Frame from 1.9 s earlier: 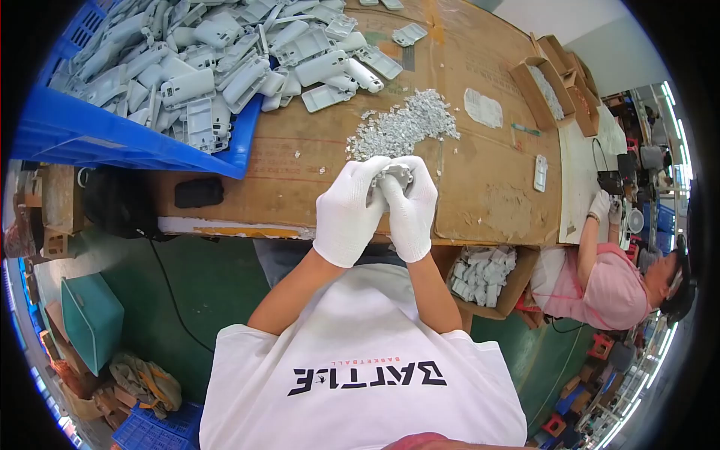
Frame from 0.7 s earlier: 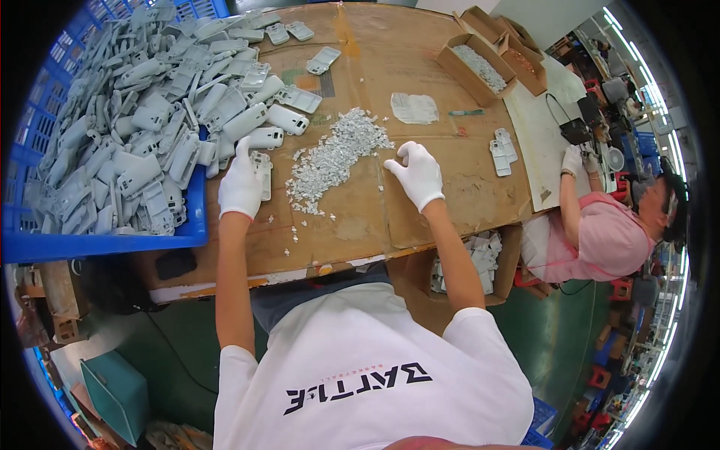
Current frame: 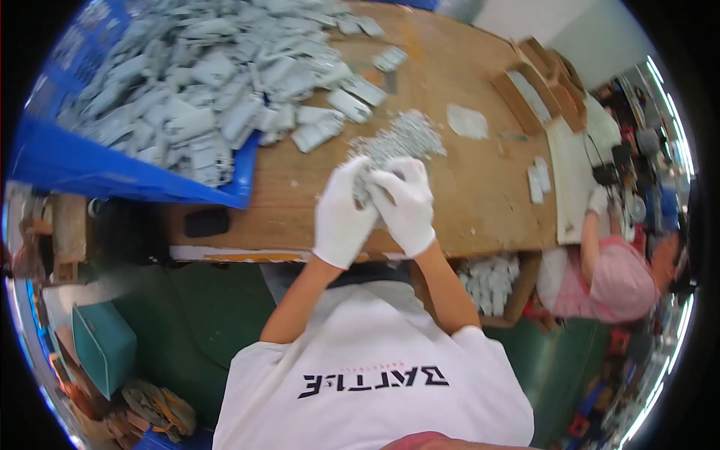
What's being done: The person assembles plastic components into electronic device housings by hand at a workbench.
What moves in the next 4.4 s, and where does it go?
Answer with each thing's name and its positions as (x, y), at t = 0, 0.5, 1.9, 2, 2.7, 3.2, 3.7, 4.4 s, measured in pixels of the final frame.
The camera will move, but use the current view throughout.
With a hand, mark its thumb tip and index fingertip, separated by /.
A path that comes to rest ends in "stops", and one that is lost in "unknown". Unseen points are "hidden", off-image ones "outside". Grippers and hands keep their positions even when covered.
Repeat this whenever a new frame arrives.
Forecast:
white plastic housing: (366, 187) (370, 207) (381, 208) (390, 210) (530, 190) (521, 194) (520, 196) (480, 193)
white plastic housing: (317, 134) (317, 134) (317, 134) (317, 134) (321, 143) (298, 185) (300, 196) (309, 194)
left hand: (374, 197)/(365, 163) (369, 202)/(373, 183) (375, 213)/(382, 185) (388, 212)/(388, 179) (302, 147)/(304, 136) (282, 190)/(282, 180) (281, 202)/(283, 193) (312, 195)/(307, 175)
right hand: (375, 187)/(375, 177) (381, 199)/(379, 187) (388, 201)/(388, 195) (400, 202)/(401, 190) (521, 191)/(535, 185) (511, 205)/(517, 196) (511, 204)/(517, 196) (470, 206)/(480, 195)

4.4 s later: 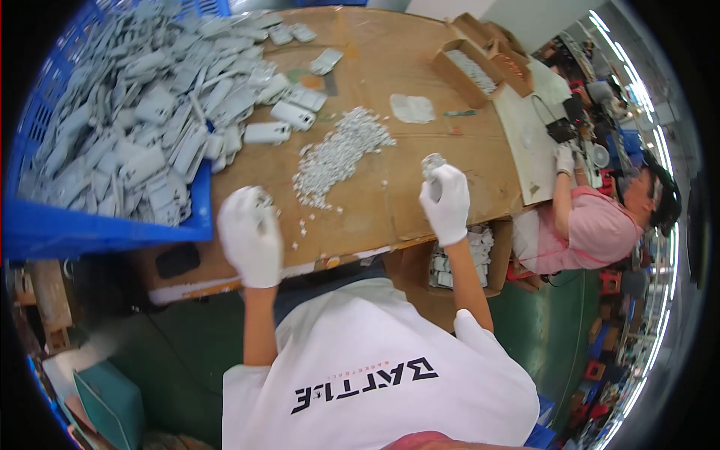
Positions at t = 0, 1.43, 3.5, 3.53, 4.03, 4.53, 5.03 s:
white plastic housing: (434, 171) (504, 168) (504, 168) (504, 168) hidden hidden hidden
white plastic housing: (262, 210) (274, 226) (324, 230) (323, 231) (314, 228) (318, 233) (319, 232)
left hand: (267, 210)/(258, 191) (265, 230)/(261, 199) (327, 237)/(321, 211) (327, 237)/(320, 211) (324, 233)/(309, 212) stops
right hand: (428, 186)/(435, 173) (341, 214)/(342, 205) (332, 225)/(323, 208) (331, 224)/(322, 208) (322, 220)/(318, 216) (325, 221)/(326, 220) (330, 223)/(327, 218)

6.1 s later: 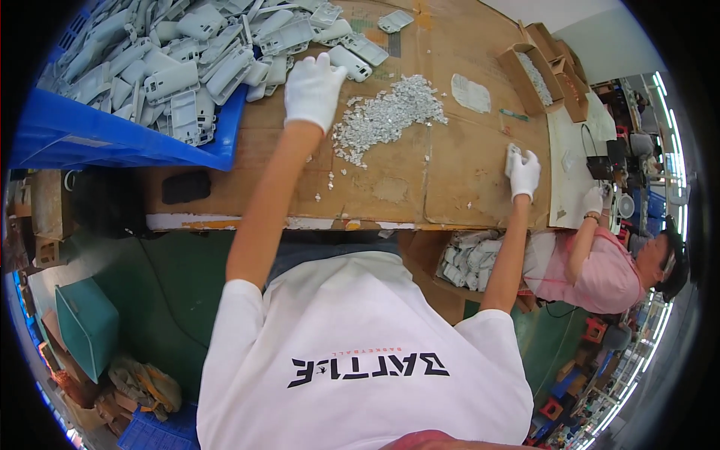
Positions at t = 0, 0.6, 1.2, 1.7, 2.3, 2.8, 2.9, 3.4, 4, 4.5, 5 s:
white plastic housing: (513, 157) (534, 161) stops
white plastic housing: (319, 65) (304, 106) (328, 190) (344, 183) (344, 176) (346, 184) (347, 186) (354, 192) (358, 199) (366, 194) (372, 195)
left hand: (331, 84)/(341, 72) (306, 103)/(298, 77) (331, 196)/(323, 155) (344, 190)/(331, 149) (348, 190)/(337, 152) (349, 196)/(342, 157) (349, 198)/(343, 159) (355, 204)/(348, 168) (358, 207)/(354, 172) (362, 202)/(360, 170) (364, 203)/(363, 172)
right hand: (518, 153)/(525, 150) (372, 172)/(366, 168) (367, 157)/(367, 153) (351, 176)/(348, 167) (349, 171)/(353, 156) (350, 180)/(347, 175) (350, 181)/(348, 177) (360, 188)/(355, 183) (366, 194)/(360, 187) (374, 192)/(363, 175) (375, 191)/(368, 183)

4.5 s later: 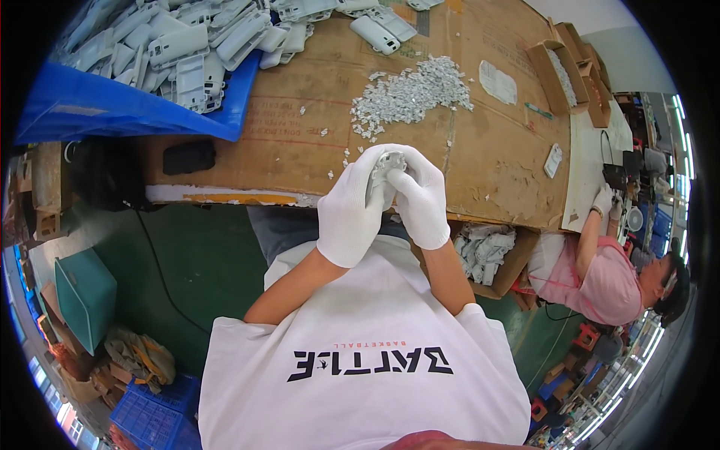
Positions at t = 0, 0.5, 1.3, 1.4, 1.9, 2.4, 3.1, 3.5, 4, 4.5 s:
white plastic housing: (385, 177) (390, 178) (571, 188) (571, 188) (571, 188) hidden hidden hidden hidden hidden
white plastic housing: hidden hidden hidden hidden hidden (293, 67) (394, 136) (396, 145) (395, 147) (405, 146)
left hand: (377, 183)/(378, 150) (380, 185)/(381, 152) (258, 33)/(257, 30) (264, 27)/(261, 25) (312, 57)/(303, 31) (282, 46)/(271, 49) (391, 146)/(384, 114) (389, 152)/(390, 123) (386, 152)/(383, 122) (392, 150)/(394, 124)
right hand: (391, 174)/(380, 155) (393, 173)/(385, 163) (499, 145)/(504, 132) (433, 142)/(436, 136) (416, 127)/(417, 126) (422, 137)/(421, 137) (396, 126)/(407, 113) (395, 136)/(397, 126) (393, 138)/(392, 128) (400, 140)/(397, 126)

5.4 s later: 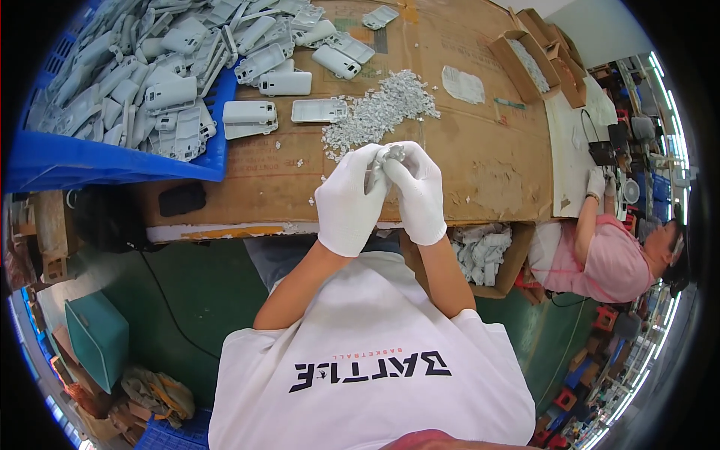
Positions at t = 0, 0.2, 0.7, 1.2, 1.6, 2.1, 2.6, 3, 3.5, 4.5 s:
white plastic housing: (384, 168) (386, 167) (405, 155) (546, 162) stops
white plastic housing: (318, 110) (318, 110) (318, 110) (329, 106) (321, 96) (302, 175) (332, 190) (339, 185) (338, 181) (355, 188)
left hand: (382, 172)/(378, 149) (385, 172)/(382, 149) (397, 160)/(387, 136) (324, 102)/(332, 86) (313, 88)/(310, 85) (305, 168)/(294, 141) (330, 191)/(324, 165) (339, 186)/(335, 153) (342, 183)/(337, 152) (354, 193)/(350, 159)
right hand: (390, 163)/(385, 151) (391, 161)/(386, 153) (399, 193)/(418, 171) (536, 166)/(545, 159) (363, 168)/(367, 160) (352, 163)/(357, 158) (382, 159)/(377, 155) (399, 150)/(393, 143) (349, 169)/(353, 156) (359, 184)/(348, 167)

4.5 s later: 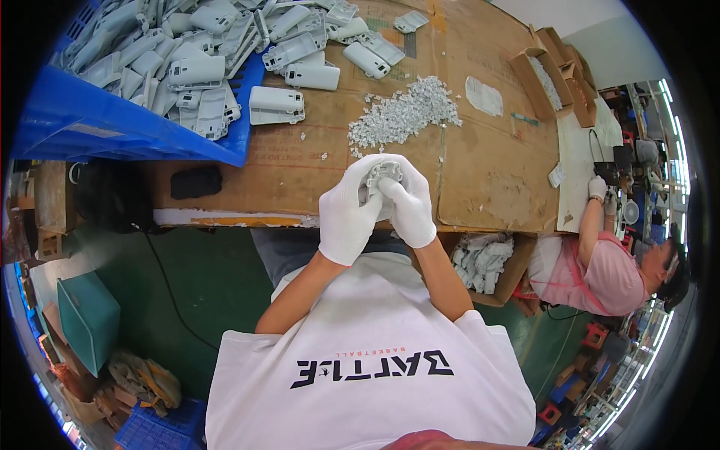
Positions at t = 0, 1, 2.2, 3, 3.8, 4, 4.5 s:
white plastic housing: (382, 186) (393, 191) (548, 184) stops
white plastic housing: (277, 99) (277, 99) (291, 97) (389, 162) (390, 176) (390, 174) (395, 178)
left hand: (377, 191)/(377, 157) (388, 201)/(389, 163) (289, 105)/(291, 99) (382, 165)/(367, 127) (382, 178)/(390, 149) (383, 176)/(387, 146) (388, 182)/(391, 153)
right hand: (382, 183)/(373, 165) (396, 189)/(385, 170) (395, 163)/(392, 161) (400, 158)/(403, 154) (389, 162)/(392, 154) (388, 164)/(390, 154) (395, 170)/(394, 158)

